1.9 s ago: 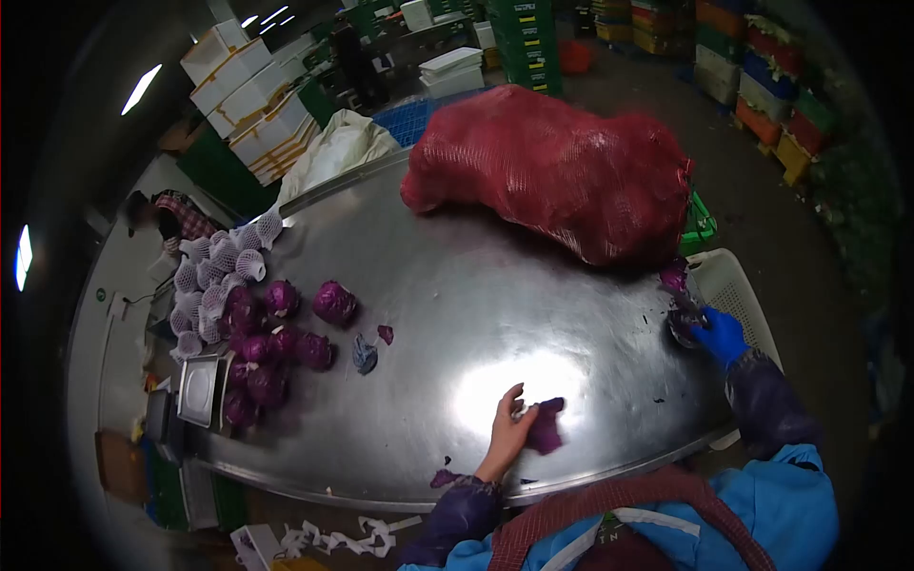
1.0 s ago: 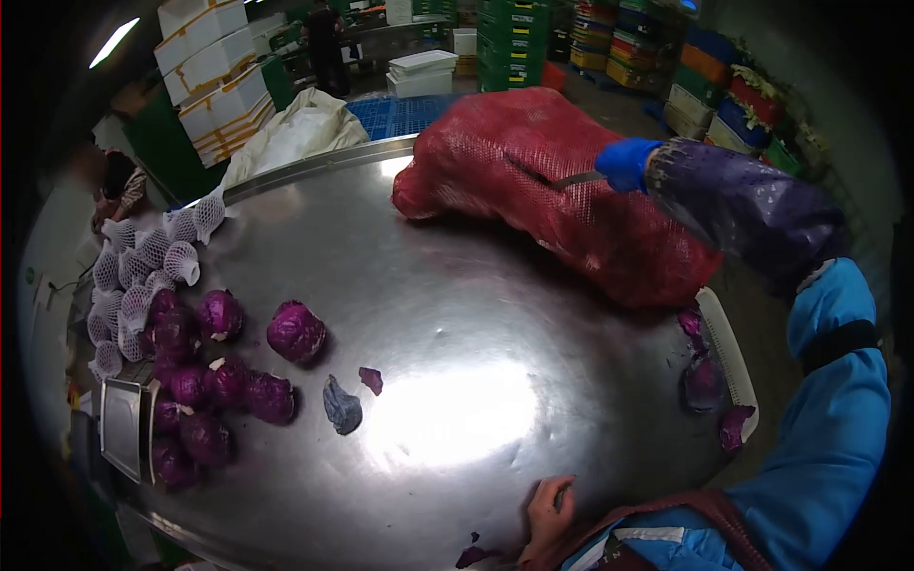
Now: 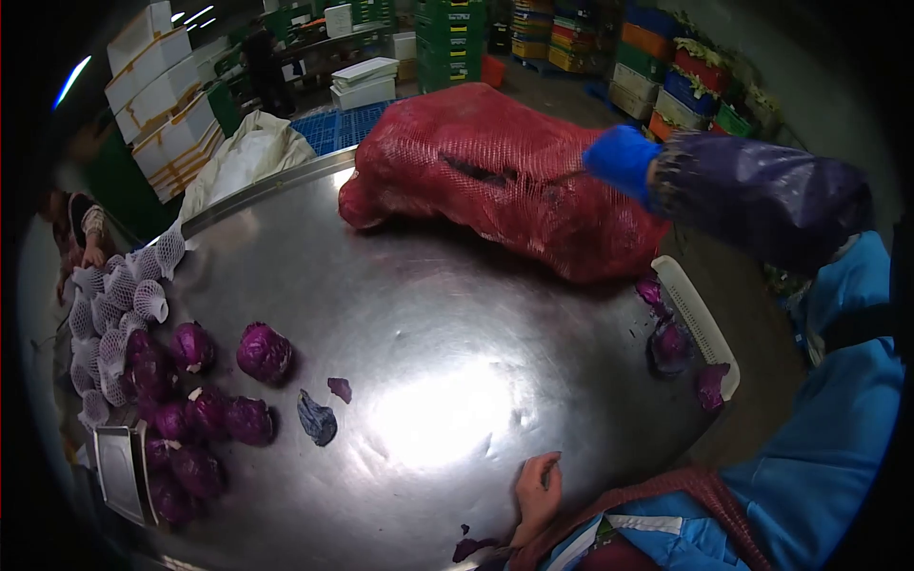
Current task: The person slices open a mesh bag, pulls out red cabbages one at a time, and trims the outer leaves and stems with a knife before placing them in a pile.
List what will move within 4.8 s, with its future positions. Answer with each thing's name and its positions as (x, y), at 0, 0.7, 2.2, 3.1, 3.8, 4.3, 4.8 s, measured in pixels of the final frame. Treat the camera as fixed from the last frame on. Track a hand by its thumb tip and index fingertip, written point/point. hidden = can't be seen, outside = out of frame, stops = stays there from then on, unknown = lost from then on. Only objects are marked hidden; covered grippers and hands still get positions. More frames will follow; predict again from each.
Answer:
knife: (568, 176) (602, 183) (668, 275) (642, 333) (605, 380) (602, 360) (645, 356)
red mesh bag of cabbages: (503, 178) (506, 180) (509, 190) (511, 210) stops
red cabbage: hidden hidden (614, 303) (607, 363) (593, 386) (608, 378) (590, 414)
cabbage stem end with leaves: hidden hidden hidden hidden hidden (597, 351) (654, 297)
left hand: (554, 467)/(555, 455) (555, 467)/(556, 456) (574, 341)/(576, 315) (629, 378)/(587, 339) (619, 400)/(575, 363) (629, 399)/(604, 359) (603, 445)/(573, 388)
right hand: (597, 170)/(598, 168) (637, 183)/(641, 180) (681, 302)/(681, 296) (646, 359)/(638, 347) (638, 396)/(630, 382) (616, 376)/(610, 366) (651, 376)/(638, 356)

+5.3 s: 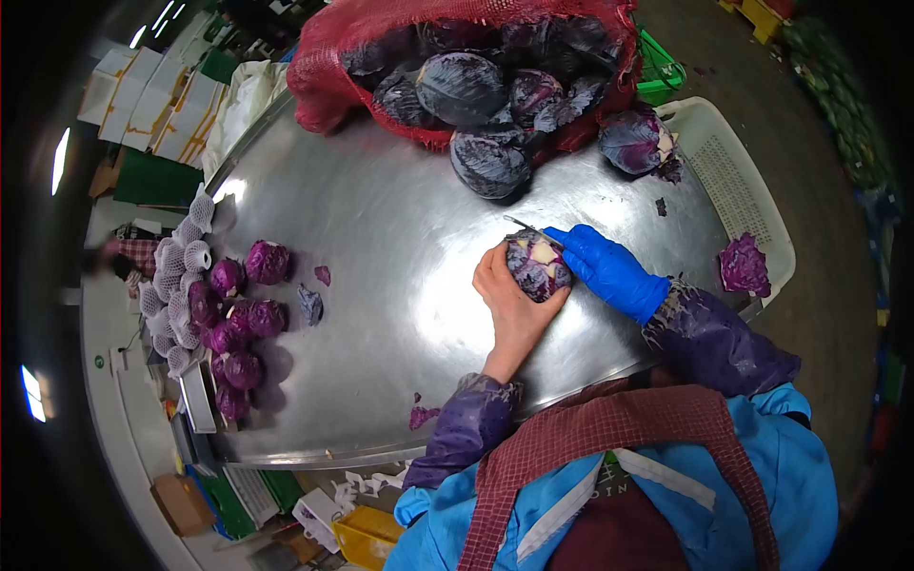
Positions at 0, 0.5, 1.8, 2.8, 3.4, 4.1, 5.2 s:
knife: (534, 231) (548, 198) (527, 246) (531, 254) (557, 212) (571, 222) (523, 246)
red cabbage: (537, 264) (549, 263) (531, 281) (543, 280) (553, 283) (532, 292) (542, 281)
left hand: (561, 287)/(504, 242) (574, 295)/(527, 251) (555, 301)/(493, 264) (567, 288)/(515, 265) (579, 299)/(530, 274) (548, 306)/(494, 277) (566, 297)/(508, 263)
right hand: (570, 255)/(552, 231) (562, 213)/(568, 212) (539, 264)/(522, 239) (562, 276)/(535, 250) (571, 229)/(568, 221) (582, 251)/(579, 249) (546, 256)/(528, 244)

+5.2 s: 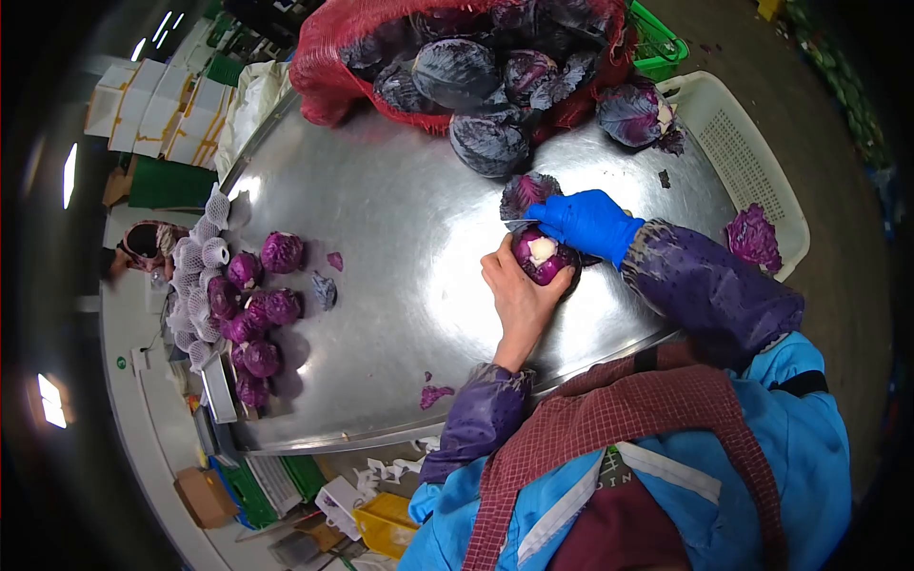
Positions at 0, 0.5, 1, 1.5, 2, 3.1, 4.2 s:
knife: (523, 221) (552, 177) (523, 225) (542, 189) (552, 243) (521, 255) (591, 197)
red cabbage: (544, 256) (543, 274) (535, 272) (538, 276) (544, 279) (520, 283) (528, 283)
left hand: (567, 269)/(509, 238) (562, 298)/(513, 255) (559, 288)/(503, 258) (559, 296)/(505, 265) (571, 300)/(515, 270) (521, 272)/(483, 267) (484, 286)/(496, 261)
right hand: (546, 230)/(528, 219) (565, 203)/(568, 185) (553, 251)/(531, 233) (558, 212)/(559, 201) (580, 267)/(585, 261) (545, 287)/(560, 266) (601, 250)/(598, 236)

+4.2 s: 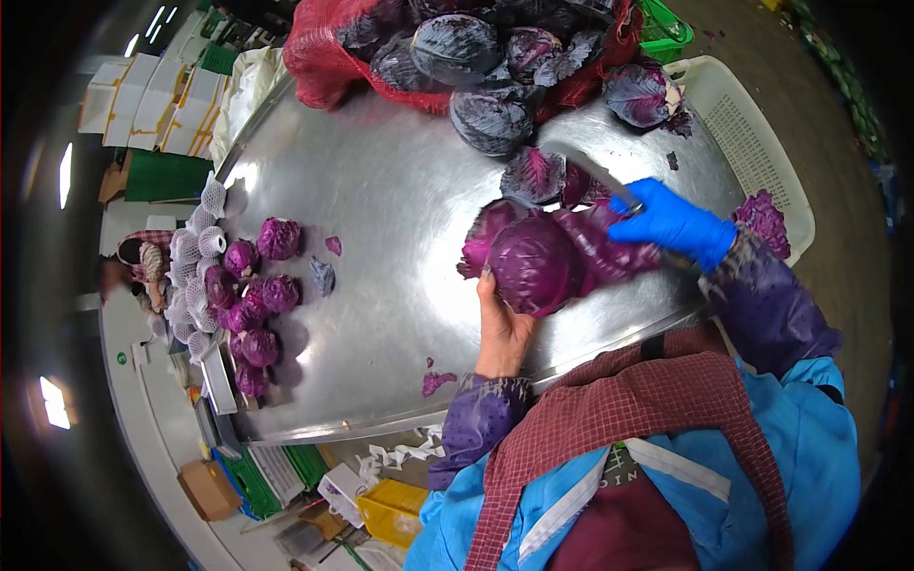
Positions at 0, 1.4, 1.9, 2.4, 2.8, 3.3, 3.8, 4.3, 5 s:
knife: (600, 176) (671, 130) (581, 173) (600, 162) (667, 202) (620, 172) (616, 157) (607, 183) (592, 175)
red cabbage: (533, 266) (284, 256) stops
red cabbage: (493, 120) (493, 117) (565, 179) (582, 178) (571, 223) (612, 204) (625, 194) (580, 211) (597, 213)
left hand: (487, 268)/(499, 242) (488, 106)/(463, 113) (581, 209)/(518, 151) (596, 203)/(550, 144) (582, 267)/(530, 204) (615, 232)/(570, 166) (633, 218)/(589, 161) (586, 231)/(532, 191) (612, 234)/(553, 184)
right hand: (610, 231)/(607, 217) (675, 168)/(671, 158) (619, 213)/(603, 179) (612, 184)/(611, 175) (670, 217)/(669, 206) (654, 206)/(641, 172) (632, 179)/(618, 149) (625, 203)/(626, 189) (626, 197)/(599, 166)

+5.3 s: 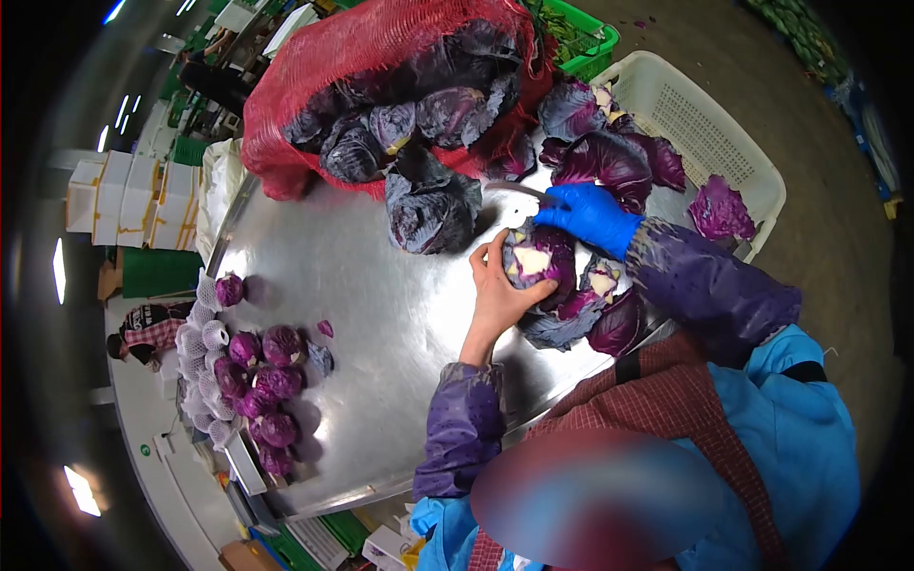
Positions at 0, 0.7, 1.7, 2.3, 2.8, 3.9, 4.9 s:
knife: (526, 191) (527, 230) (528, 219) (494, 219) (532, 238) (530, 218) (517, 203)
left hand: (550, 285)/(501, 233) (559, 268)/(499, 239) (544, 275)/(490, 244) (551, 268)/(492, 239) (549, 301)/(491, 266) (550, 280)/(481, 247) (555, 265)/(498, 229)
right hand: (538, 221)/(541, 204) (562, 253)/(540, 227) (567, 248)/(533, 225) (523, 215)/(512, 206) (547, 263)/(555, 235) (553, 245)/(539, 219) (527, 216)/(523, 203)

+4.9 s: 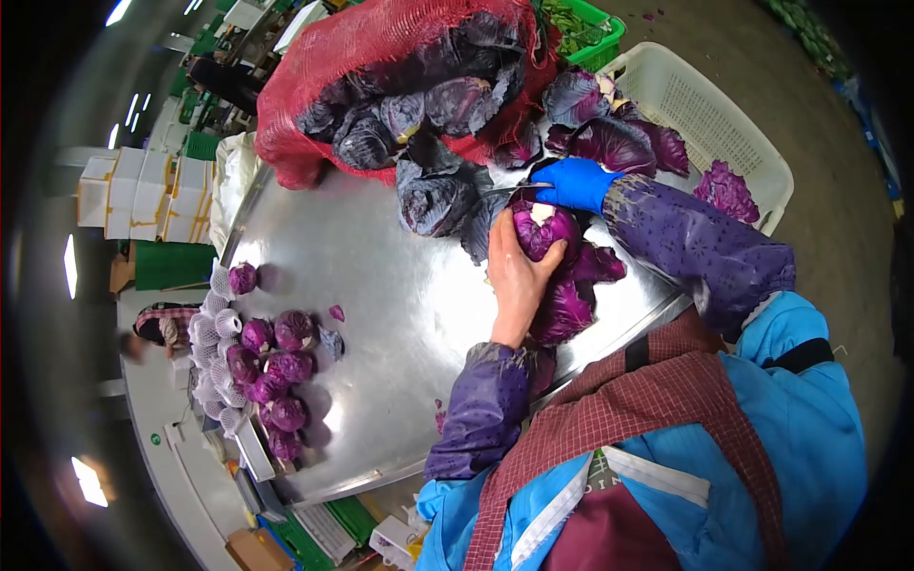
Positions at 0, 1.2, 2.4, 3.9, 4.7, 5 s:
knife: (523, 187) (528, 240) (546, 204) (433, 287) (505, 284) (584, 234)
red cabbage: (546, 233) (545, 246) (526, 295) (446, 307) (362, 307) (303, 276)
left hand: (559, 245)/(503, 210) (579, 263)/(515, 235) (545, 307)/(496, 264) (430, 317)/(457, 289) (359, 329)/(381, 285) (416, 191)/(396, 204)
right hand: (533, 199)/(529, 187) (583, 250)/(546, 228) (555, 241)/(552, 212) (466, 304)/(464, 281) (516, 312)/(506, 286) (597, 243)/(594, 227)

